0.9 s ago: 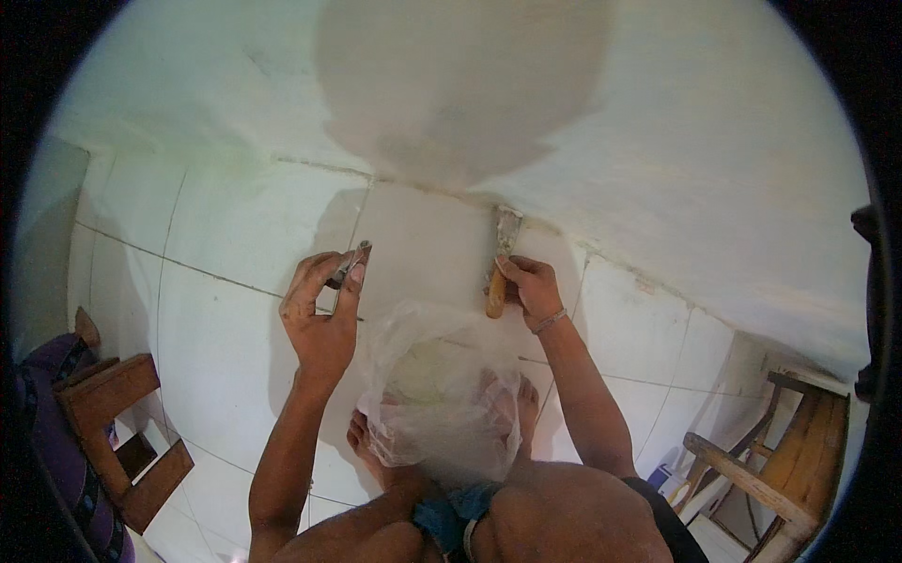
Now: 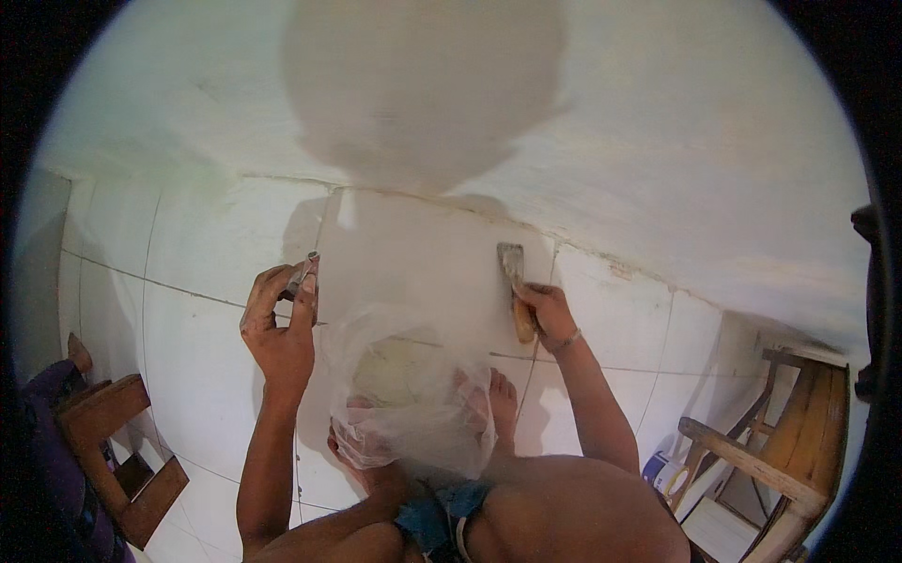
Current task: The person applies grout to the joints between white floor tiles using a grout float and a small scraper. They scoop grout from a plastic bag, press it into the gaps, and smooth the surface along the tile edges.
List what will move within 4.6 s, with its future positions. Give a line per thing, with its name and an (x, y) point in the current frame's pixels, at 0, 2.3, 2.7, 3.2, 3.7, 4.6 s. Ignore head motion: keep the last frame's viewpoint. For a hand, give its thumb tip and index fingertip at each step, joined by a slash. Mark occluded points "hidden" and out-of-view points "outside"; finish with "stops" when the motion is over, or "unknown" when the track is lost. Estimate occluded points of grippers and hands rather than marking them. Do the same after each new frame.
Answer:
putty knife with wooden handle: (517, 293) (624, 319) (622, 298) (505, 369) (669, 327) (654, 288)
small flat metal scraper: (300, 276) (276, 292) (284, 288) (282, 291) (283, 244) (607, 338)
left hand: (309, 282)/(301, 266) (270, 284)/(267, 271) (279, 281)/(276, 267) (271, 286)/(265, 271) (278, 256)/(272, 225) (606, 337)/(620, 328)
right hand: (517, 281)/(514, 295) (618, 320)/(625, 313) (620, 301)/(627, 296) (528, 379)/(528, 362) (665, 331)/(672, 323) (654, 295)/(653, 289)

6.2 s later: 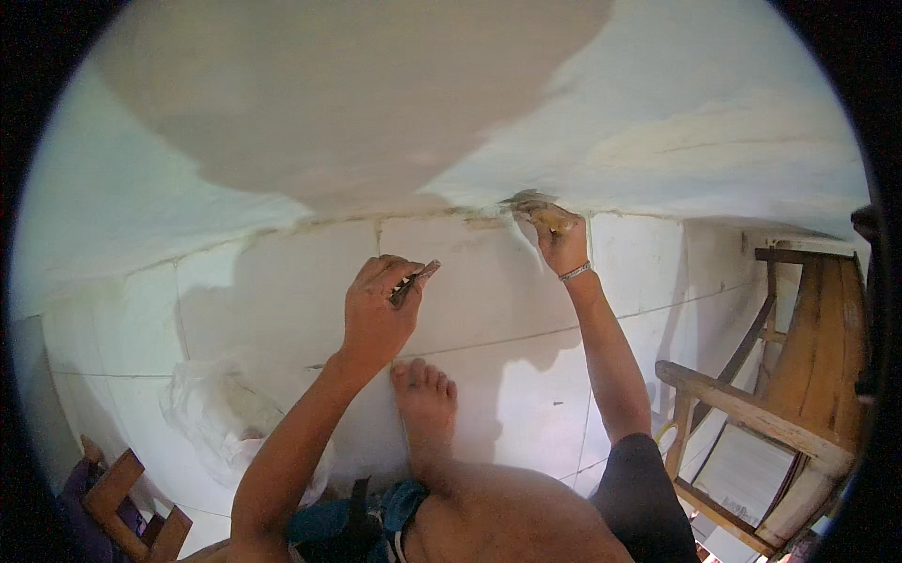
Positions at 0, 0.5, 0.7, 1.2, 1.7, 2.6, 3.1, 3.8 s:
putty knife with wooden handle: (537, 211) (521, 216) (521, 219) (521, 221) (514, 216) (465, 223) (458, 223) (614, 305)
small flat metal scraper: (413, 281) (411, 279) (410, 276) (411, 274) (402, 272) (401, 270) (408, 268) (431, 258)
left hand: (421, 278)/(418, 270) (415, 277)/(414, 271) (411, 275)/(412, 267) (413, 276)/(412, 269) (404, 271)/(405, 262) (404, 268)/(400, 265) (408, 272)/(406, 261) (439, 257)/(436, 253)
right hand: (531, 219)/(527, 212) (525, 226)/(517, 220) (526, 230)/(515, 223) (523, 232)/(511, 223) (507, 221)/(502, 218) (463, 225)/(458, 224) (453, 224)/(449, 222) (600, 300)/(598, 298)

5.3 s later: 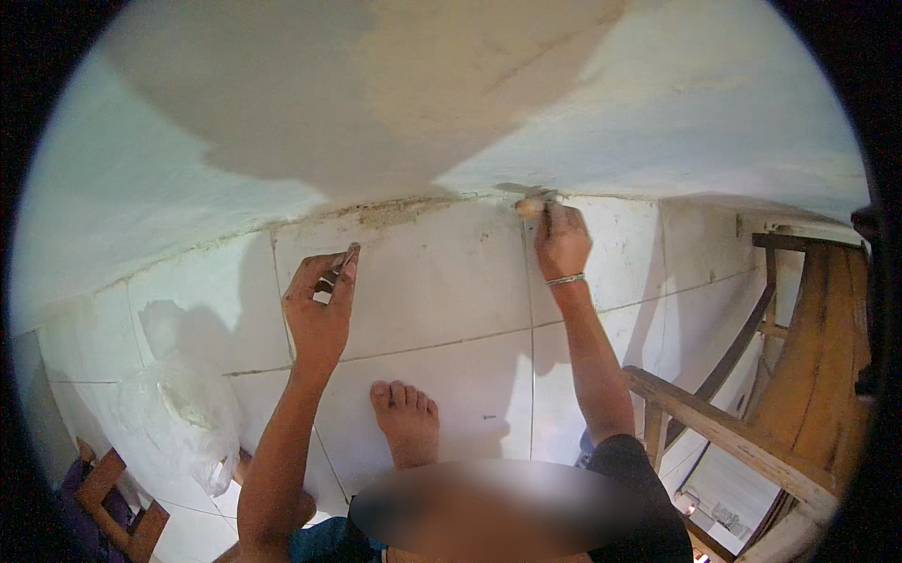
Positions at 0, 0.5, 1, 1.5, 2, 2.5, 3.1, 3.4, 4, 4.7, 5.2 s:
putty knife with wooden handle: (537, 204) (503, 216) (462, 217) (451, 227) (410, 252) (398, 251) (554, 239) (481, 218) (452, 223) (439, 231) (351, 265)
small flat metal scraper: (340, 267) (328, 277) (324, 272) (308, 266) (308, 267) (299, 272) (275, 260) (341, 249) (359, 246) (365, 234) (268, 301)
left hand: (350, 268)/(350, 255) (336, 279)/(336, 269) (333, 272)/(331, 263) (318, 261)/(318, 258) (316, 266)/(315, 264) (306, 262)/(304, 270) (284, 259)/(281, 260) (345, 245)/(340, 250) (359, 249)/(355, 247) (369, 238)/(366, 231) (269, 290)/(270, 290)
right hand: (546, 215)/(547, 204) (508, 224)/(515, 218) (468, 218)/(473, 206) (452, 234)/(456, 218) (414, 251)/(405, 237) (399, 253)/(393, 245) (537, 239)/(546, 240) (464, 222)/(473, 223) (438, 236)/(444, 226) (418, 235)/(427, 236) (327, 276)/(340, 263)

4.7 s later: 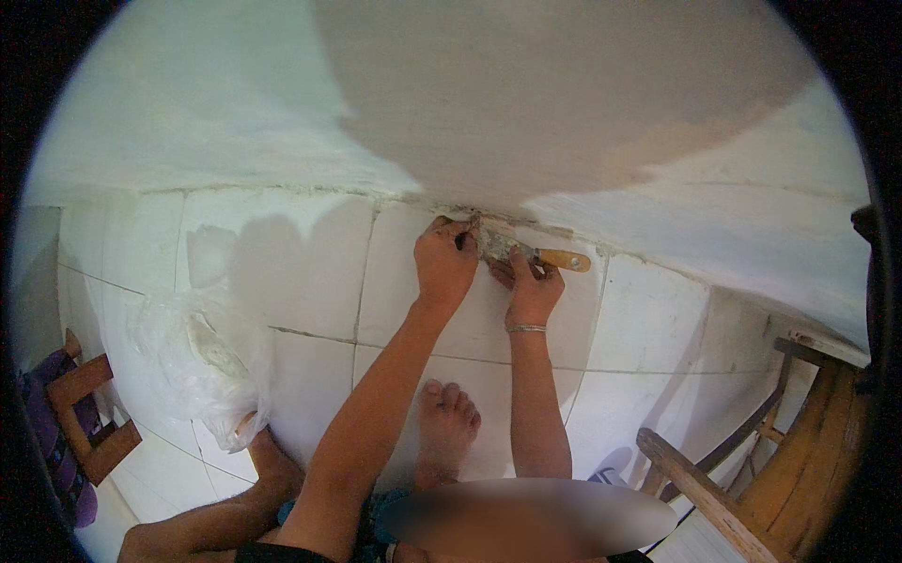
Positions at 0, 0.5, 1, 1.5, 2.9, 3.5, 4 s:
putty knife with wooden handle: (533, 253) (460, 259) (242, 309) (570, 292) (256, 315) (483, 279) (336, 230)
small flat metal scraper: (467, 232) (366, 265) (194, 352) (350, 270) (121, 328) (115, 314) (157, 279)
left hand: (470, 237)/(468, 230) (374, 255)/(370, 255) (178, 336)/(178, 338) (361, 266)/(355, 260) (111, 315)/(108, 314) (117, 308)/(117, 301) (156, 274)/(161, 273)
right hand: (514, 250)/(519, 253) (433, 261)/(445, 253) (233, 317)/(240, 313) (547, 289)/(562, 284) (240, 335)/(251, 313) (511, 266)/(500, 264) (356, 237)/(366, 231)

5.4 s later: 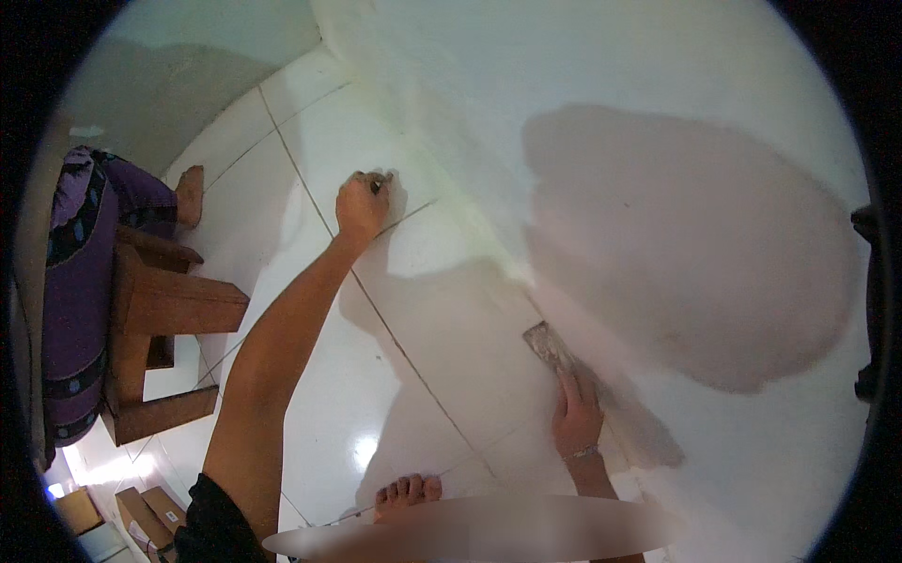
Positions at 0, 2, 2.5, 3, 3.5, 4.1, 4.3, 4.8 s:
putty knife with wooden handle: (557, 362) (567, 379) (559, 373) (554, 369) (554, 365) stops
small flat metal scraper: (379, 184) (378, 113) (403, 145) (428, 176) (459, 218) (501, 283) (471, 286) (445, 292)
left hand: (386, 186)/(381, 183) (384, 115)/(375, 121) (406, 151)/(410, 143) (430, 184)/(435, 174) (461, 227)/(468, 217) (497, 295)/(507, 285) (479, 295)/(478, 287) (439, 309)/(454, 288)

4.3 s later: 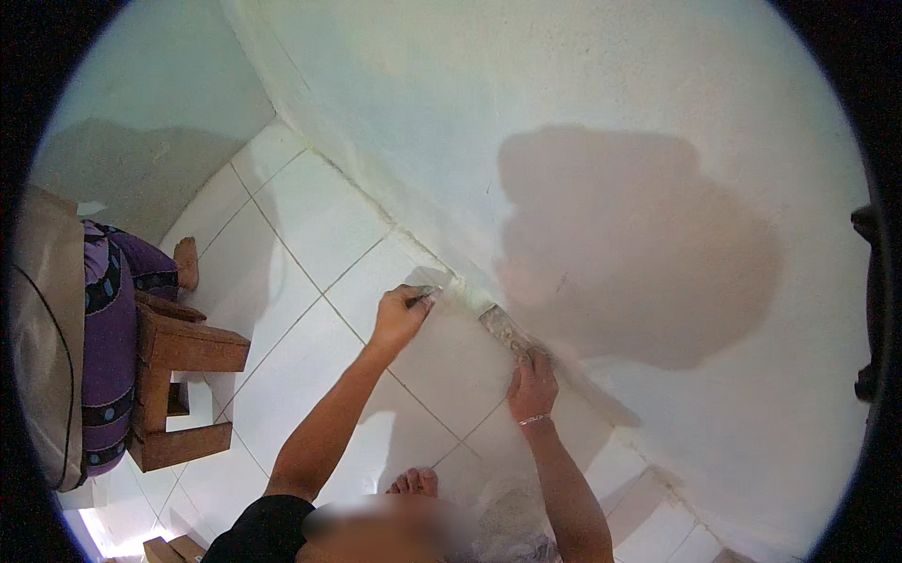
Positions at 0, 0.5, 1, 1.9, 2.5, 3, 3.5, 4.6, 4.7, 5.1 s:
putty knife with wooden handle: (514, 342) (516, 342) (521, 347) (520, 342) (336, 240) (336, 269) (333, 258) (505, 341) (519, 352) (393, 321)
small flat metal scraper: (423, 293) (402, 302) (299, 208) (392, 309) (281, 199) (295, 142) (304, 149) (382, 214) (398, 228) (337, 207)
left hand: (430, 298)/(429, 293) (400, 318)/(408, 297) (300, 214)/(299, 206) (395, 327)/(399, 297) (281, 203)/(280, 204) (292, 151)/(291, 147) (304, 157)/(306, 151) (381, 229)/(390, 212) (401, 249)/(412, 232) (340, 210)/(334, 207)
right hand: (515, 369)/(519, 351) (519, 369)/(522, 347) (524, 368)/(530, 355) (525, 362)/(529, 350) (343, 258)/(341, 246) (349, 285)/(338, 262) (342, 277)/(338, 256) (481, 373)/(498, 351) (495, 379)/(512, 359) (399, 344)/(397, 321)

